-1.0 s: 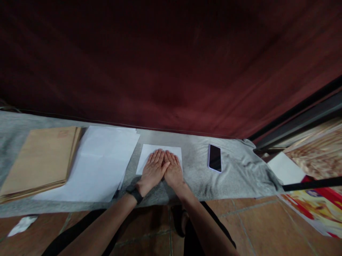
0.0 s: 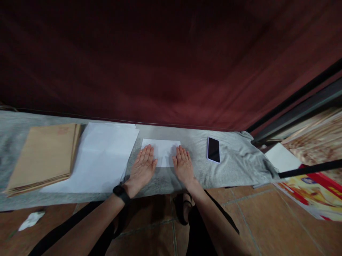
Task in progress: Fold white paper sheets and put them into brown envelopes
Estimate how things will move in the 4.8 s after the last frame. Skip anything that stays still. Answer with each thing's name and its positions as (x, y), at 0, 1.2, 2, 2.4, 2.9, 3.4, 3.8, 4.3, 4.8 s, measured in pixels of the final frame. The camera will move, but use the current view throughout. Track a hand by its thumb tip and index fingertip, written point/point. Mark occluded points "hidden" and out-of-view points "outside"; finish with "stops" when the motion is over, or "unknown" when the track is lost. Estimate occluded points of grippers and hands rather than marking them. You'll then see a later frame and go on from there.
folded white paper sheet: (160, 153) (161, 154) (161, 153) (160, 154) (160, 153) (162, 154) (170, 144) (165, 150) (161, 154)
left hand: (156, 162)/(153, 150) (158, 153)/(160, 144) (151, 153)/(148, 143) (158, 157)/(159, 145) (148, 157)/(143, 148) (145, 156)/(142, 144) (147, 142)/(151, 140) (155, 155)/(153, 145) (144, 157)/(148, 140)
right hand: (173, 159)/(175, 149) (159, 149)/(160, 143) (172, 152)/(177, 144) (167, 158)/(169, 148) (172, 161)/(177, 151) (161, 169)/(166, 155) (173, 152)/(169, 147) (182, 152)/(184, 151) (175, 157)/(173, 150)

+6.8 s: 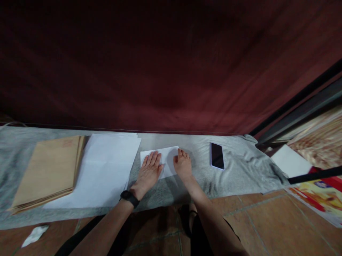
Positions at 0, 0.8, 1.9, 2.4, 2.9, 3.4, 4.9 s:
folded white paper sheet: (161, 163) (163, 164) (162, 165) (164, 164) (165, 164) (203, 134) (161, 168)
left hand: (162, 166)/(162, 155) (164, 166)/(164, 156) (157, 164)/(153, 153) (158, 164)/(153, 153) (158, 164)/(153, 154) (165, 162)/(163, 151) (152, 165)/(152, 163)
right hand: (176, 157)/(178, 150) (185, 162)/(184, 154) (176, 162)/(179, 152) (185, 164)/(185, 158) (183, 165)/(183, 168) (215, 146)/(213, 146) (173, 168)/(175, 157)

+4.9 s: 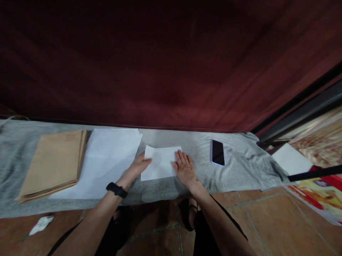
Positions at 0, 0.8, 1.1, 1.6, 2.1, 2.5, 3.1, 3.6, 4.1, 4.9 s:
folded white paper sheet: (162, 163) (172, 158) (175, 160) (171, 161) (167, 155) (162, 159) (163, 160) stops
left hand: (153, 160)/(153, 158) (164, 155)/(165, 156) (166, 162)/(166, 152) (169, 160)/(165, 150) (157, 151)/(154, 149) (158, 163)/(152, 163) (172, 172)/(171, 158) (161, 169)/(156, 156) (167, 164)/(169, 153) (159, 161)/(156, 151)
right hand: (174, 164)/(176, 153) (178, 163)/(172, 158) (185, 156)/(182, 155) (181, 160)/(179, 159) (178, 154)/(177, 155) (173, 155)/(171, 147) (159, 176)/(159, 161) (175, 168)/(177, 157) (169, 162)/(169, 152) (177, 161)/(179, 153)

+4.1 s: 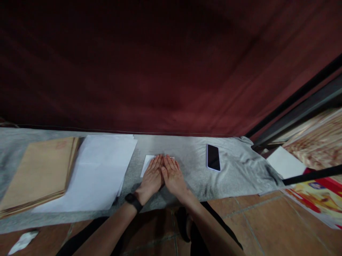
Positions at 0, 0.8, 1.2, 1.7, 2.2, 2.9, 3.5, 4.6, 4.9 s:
folded white paper sheet: (158, 166) (161, 167) (161, 166) (166, 154) (159, 160) (162, 169) stops
left hand: (162, 171)/(164, 159) (154, 168)/(151, 157) (154, 168)/(151, 157) (161, 166)/(163, 156) (154, 161)/(154, 158) (147, 171)/(146, 165) (163, 173)/(156, 160) (156, 172)/(151, 160) (152, 172)/(149, 160)
right hand: (164, 169)/(164, 159) (172, 168)/(175, 159) (172, 166)/(170, 166) (172, 157)/(167, 159) (171, 162)/(171, 160) (161, 171)/(159, 162) (164, 175)/(164, 163) (161, 185)/(164, 170) (169, 182)/(171, 168)

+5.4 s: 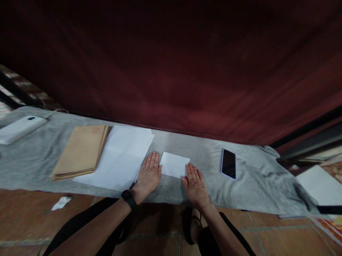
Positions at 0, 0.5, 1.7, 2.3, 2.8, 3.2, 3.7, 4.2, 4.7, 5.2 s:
left hand: (161, 167)/(159, 155) (173, 177)/(172, 163) (172, 178)/(173, 164) (172, 179)/(171, 165) (168, 174)/(167, 162) (169, 173)/(167, 161) (171, 167)/(172, 156) (167, 167)/(168, 155) (163, 167)/(162, 155) (163, 167)/(163, 160)
right hand: (185, 178)/(187, 167) (179, 175)/(180, 164) (183, 173)/(185, 162) (180, 176)/(182, 164) (188, 171)/(190, 163) (189, 167)/(188, 163) (180, 163)/(180, 154) (173, 169)/(176, 159) (183, 170)/(187, 160) (177, 176)/(181, 163)

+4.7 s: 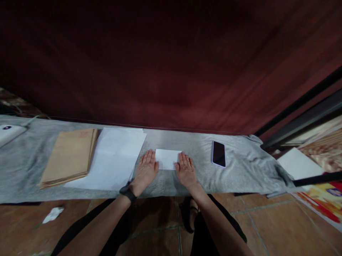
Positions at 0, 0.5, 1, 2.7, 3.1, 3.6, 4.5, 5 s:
folded white paper sheet: (168, 160) (168, 159) (168, 161) (165, 163) (170, 152) (170, 164) stops
brown envelope: (69, 154) (69, 154) (69, 154) (69, 154) (69, 154) (69, 154) (68, 152) (62, 139)
left hand: (156, 163)/(155, 153) (157, 164)/(157, 157) (158, 165)/(159, 157) (154, 156)/(153, 156) (155, 156)/(161, 155) (155, 172)/(162, 173) (79, 159)/(57, 162) (65, 151)/(58, 157)
right hand: (177, 164)/(179, 155) (171, 171)/(174, 158) (179, 171)/(174, 162) (173, 165)/(174, 155) (185, 154)/(178, 151) (184, 170)/(176, 168) (168, 169)/(167, 159) (168, 167)/(167, 158)

